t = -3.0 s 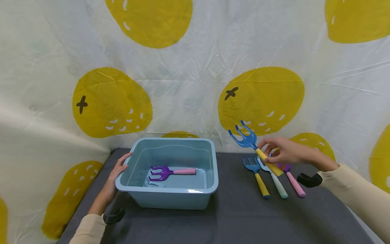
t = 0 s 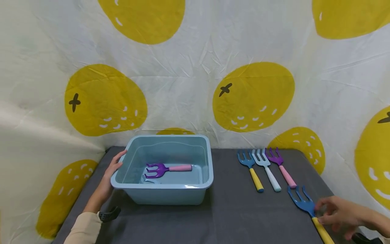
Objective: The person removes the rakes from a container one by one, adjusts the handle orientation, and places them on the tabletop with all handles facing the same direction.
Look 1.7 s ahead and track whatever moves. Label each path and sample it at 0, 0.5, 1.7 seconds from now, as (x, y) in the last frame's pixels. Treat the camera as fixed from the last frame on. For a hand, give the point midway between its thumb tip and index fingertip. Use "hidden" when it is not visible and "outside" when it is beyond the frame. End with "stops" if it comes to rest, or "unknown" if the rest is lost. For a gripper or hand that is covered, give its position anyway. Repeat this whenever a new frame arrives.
right hand: (321, 216) (297, 174) (208, 134)

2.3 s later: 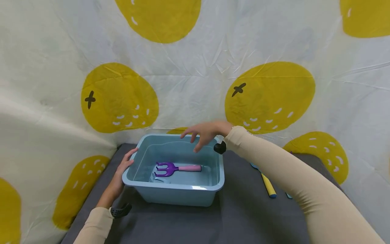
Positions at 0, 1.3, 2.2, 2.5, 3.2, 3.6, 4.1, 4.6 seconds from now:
purple rake with pink handle: (178, 168) (178, 168) (177, 167) (177, 163) (189, 143) (213, 135) (245, 137) (276, 156)
right hand: (190, 146) (185, 170) (188, 170) (185, 166) (200, 148) (225, 143) (256, 147) (286, 164)

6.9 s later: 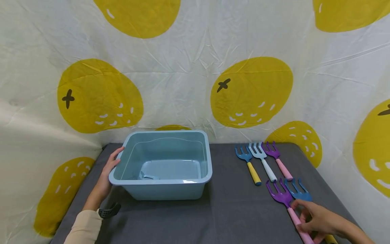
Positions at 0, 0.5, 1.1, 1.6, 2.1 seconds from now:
right hand: (300, 222) (299, 219) (275, 165) (247, 141) (217, 131)

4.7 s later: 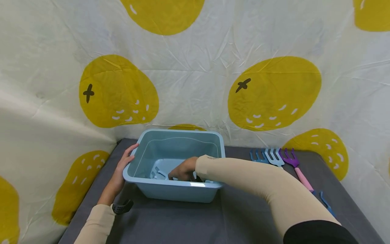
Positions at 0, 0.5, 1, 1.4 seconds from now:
right hand: (182, 186) (173, 185) (176, 188) (176, 187)

